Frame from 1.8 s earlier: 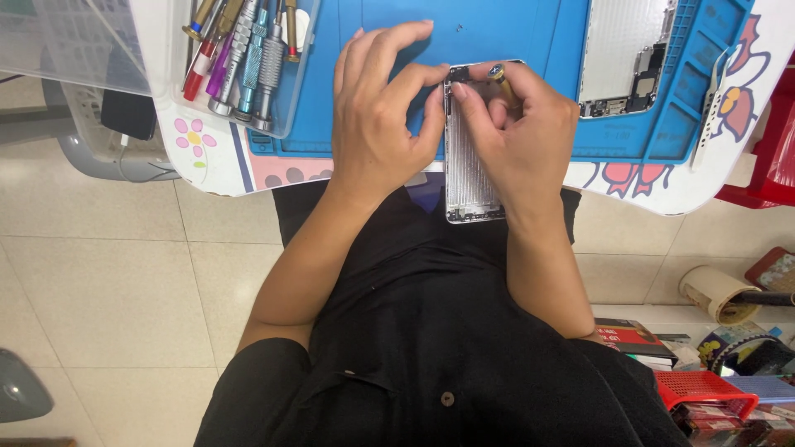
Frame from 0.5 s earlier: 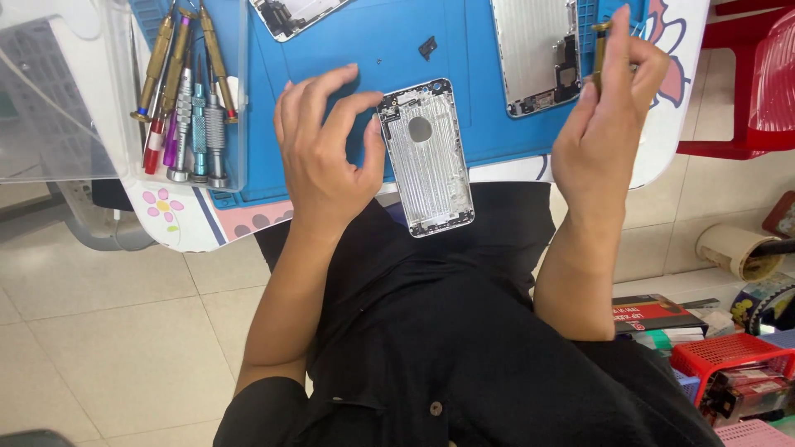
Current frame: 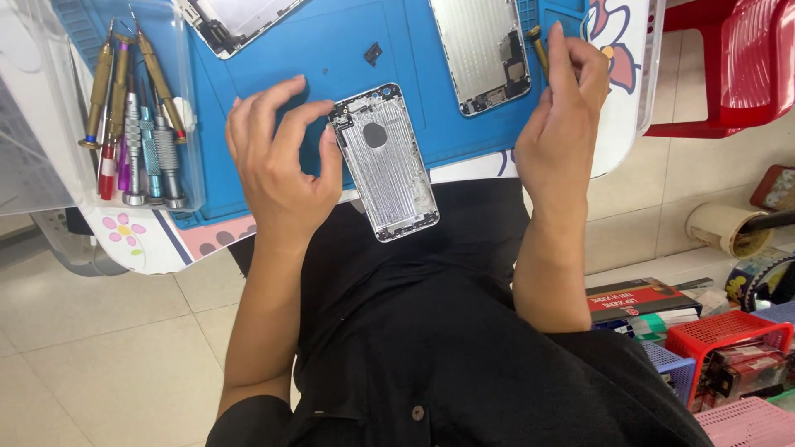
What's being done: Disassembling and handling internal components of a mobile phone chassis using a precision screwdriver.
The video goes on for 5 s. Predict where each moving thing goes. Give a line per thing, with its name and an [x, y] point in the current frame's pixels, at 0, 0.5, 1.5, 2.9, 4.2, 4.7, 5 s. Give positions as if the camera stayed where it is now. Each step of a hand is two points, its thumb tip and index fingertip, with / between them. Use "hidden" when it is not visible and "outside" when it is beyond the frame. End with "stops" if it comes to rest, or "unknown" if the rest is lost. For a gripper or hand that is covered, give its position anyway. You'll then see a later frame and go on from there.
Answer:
silver phone back chassis: [384, 163] [370, 170] [367, 164] [346, 157] [345, 178] [339, 181] [335, 182]
brass screwdriver with gold cap: [542, 57] [502, 84] stops
brass screwdriver with blue collar: [98, 92] [98, 92] [119, 84] [389, 147] [290, 103] stops
small black phone bracket: [373, 53] [373, 53] [373, 53] [373, 53] [369, 45] [330, 76] [333, 71]
left hand: [329, 135]/[327, 112] [312, 139]/[305, 116] [112, 116]/[90, 119] [372, 202]/[366, 182] [284, 151]/[304, 128] stops
right hand: [551, 94]/[555, 36] [466, 119]/[462, 79] [353, 264]/[329, 229] [379, 162]/[340, 135] [359, 61]/[364, 49] [324, 89]/[320, 79] [325, 85]/[330, 72]

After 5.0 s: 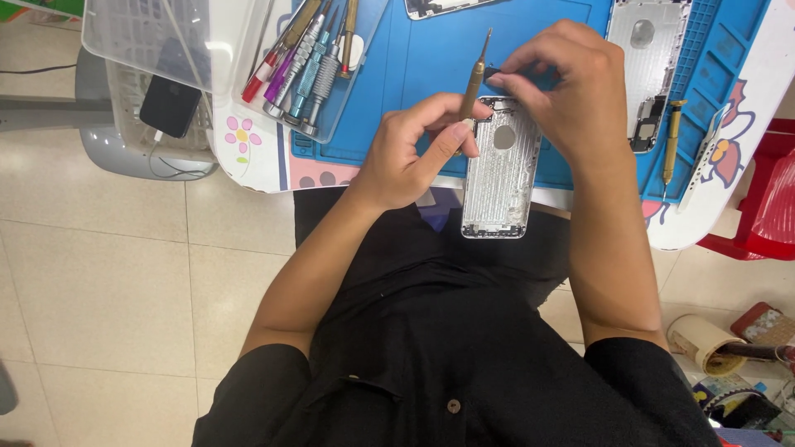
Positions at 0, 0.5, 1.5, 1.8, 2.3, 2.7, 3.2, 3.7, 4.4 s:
silver phone back chassis: [501, 168] [502, 168] [505, 165] [502, 171] [515, 164] [514, 165] [516, 164] stops
brass screwdriver with blue collar: [472, 89] [472, 90] [471, 86] [482, 99] [603, 94] [565, 97] [561, 98] [559, 103] [550, 110]
small black phone bracket: [492, 73] [493, 65] [495, 53] [504, 63] stops
left hand: [468, 126]/[485, 115] [469, 127]/[486, 114] [471, 124]/[487, 109] [479, 131]/[487, 112] [494, 149]/[503, 118] [495, 140]/[503, 86] [497, 138]/[507, 86] [498, 141]/[510, 90] [498, 143]/[510, 92]
right hand: [498, 82]/[514, 73] [500, 74]/[513, 66] [513, 64]/[518, 51] [515, 109]/[500, 79] [559, 89]/[559, 81] [546, 95]/[536, 100] [535, 96]/[531, 103] [533, 103]/[529, 106] [518, 109]/[526, 112]

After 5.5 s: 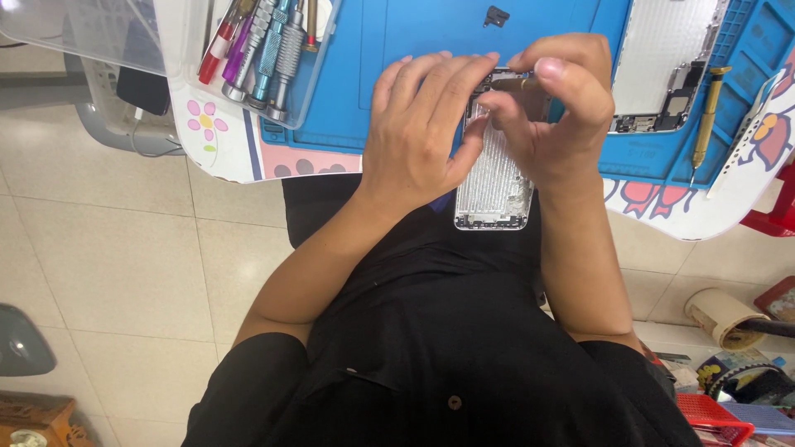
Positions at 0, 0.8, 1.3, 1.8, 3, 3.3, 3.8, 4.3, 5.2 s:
brass screwdriver with blue collar: [529, 82] [532, 81] [530, 86] [532, 84] [575, 62] [564, 64] [557, 76] [552, 77] [532, 86]
right hand: [474, 94]/[550, 63] [506, 75]/[561, 61] [496, 79]/[552, 73] [502, 78]/[554, 74] [538, 69]/[640, 22] [525, 70]/[617, 27] [523, 77]/[611, 47] [516, 79]/[594, 53] [506, 83]/[558, 76]

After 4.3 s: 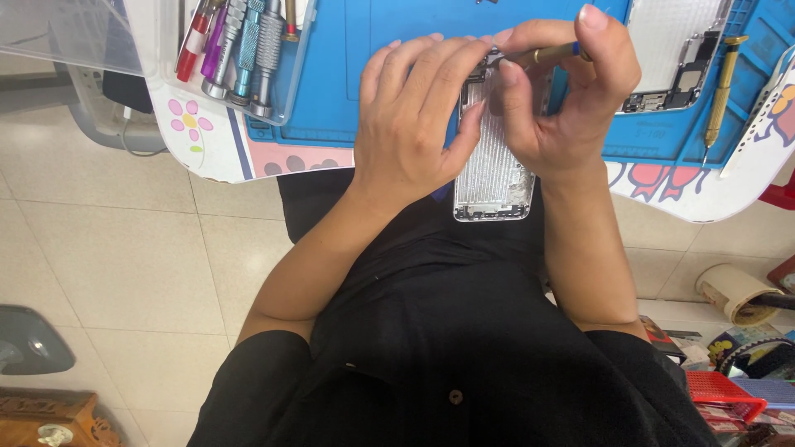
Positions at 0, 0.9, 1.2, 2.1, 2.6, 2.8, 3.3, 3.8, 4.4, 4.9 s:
brass screwdriver with blue collar: [543, 55] [523, 65] [530, 62] [533, 59] [532, 62] [534, 59] [534, 59] [561, 41] [578, 31] [580, 24]
left hand: [477, 102]/[479, 39] [465, 104]/[472, 42] [467, 106]/[474, 43] [465, 105]/[477, 38] [466, 107]/[479, 40] [467, 107]/[479, 40] [466, 107]/[477, 42] [471, 107]/[479, 44] [483, 99]/[474, 68] [480, 92]/[468, 76]
right hand: [506, 58]/[587, 25] [495, 63]/[548, 53] [498, 60]/[559, 47] [495, 59]/[569, 39] [493, 62]/[567, 40] [494, 61]/[569, 37] [491, 62]/[569, 37] [506, 56]/outside [535, 45]/outside [538, 38]/outside

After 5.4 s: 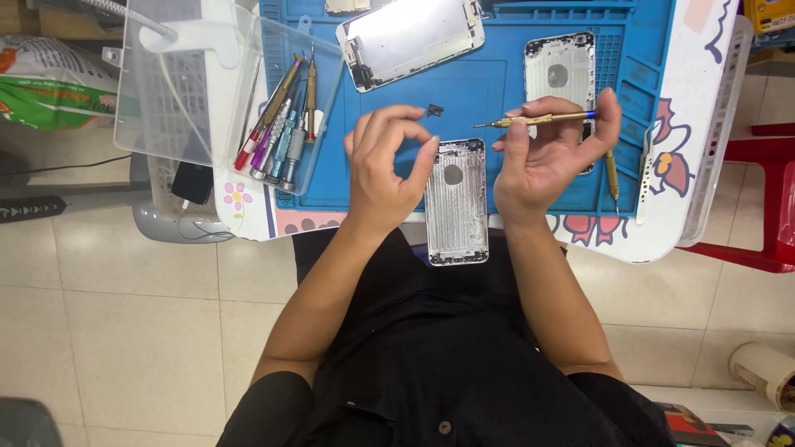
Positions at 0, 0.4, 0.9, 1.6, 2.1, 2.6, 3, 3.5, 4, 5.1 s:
silver phone back chassis: [456, 202] [456, 202] [456, 202] [476, 192] [479, 191] [477, 191] [475, 194] [469, 193] [465, 193] [458, 219]
brass screwdriver with gold cap: [612, 176] [612, 176] [612, 176] [612, 176] [612, 176] [612, 176] [612, 142] [608, 142] [552, 209] [502, 256]
brass screwdriver with blue collar: [542, 119] [543, 123] [541, 122] [581, 127] [647, 132] [629, 141] stops
left hand: [433, 142]/[426, 142] [464, 91]/[458, 84] [433, 92]/[449, 65] [483, 191]/[490, 172] [486, 192]/[493, 176] [485, 192]/[492, 174] [483, 193]/[488, 176] [479, 195]/[485, 176] [428, 178]/[436, 155] [457, 195]/[452, 160]
right hand: [517, 122]/[600, 102] [520, 124]/[603, 107] [525, 123]/[607, 101] [571, 134]/[626, 95] [650, 140]/[657, 112] [630, 142]/[635, 145] [608, 154]/[625, 162] [614, 155]/[619, 165] [565, 195]/[560, 198] [531, 218]/[503, 247]

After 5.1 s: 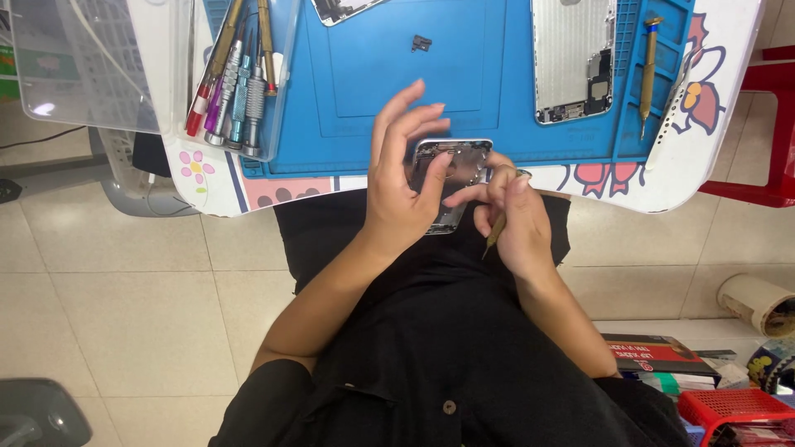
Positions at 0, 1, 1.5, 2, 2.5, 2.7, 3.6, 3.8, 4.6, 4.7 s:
silver phone back chassis: [448, 181] [426, 181] [420, 188] stops
brass screwdriver with gold cap: [501, 219] [461, 234] [505, 193] [343, 144] [321, 143] [316, 146] [302, 157] [300, 155] [313, 155] [313, 156]
left hand: [446, 153]/[437, 111] [383, 124]/[449, 112] [371, 117]/[428, 103] [387, 118]/[451, 116] stops
right hand: [533, 174]/[501, 208] [525, 196]/[471, 199] [620, 199]/[585, 183] [465, 151]/[468, 141] [461, 150]/[459, 143] [457, 150]/[456, 142] stops

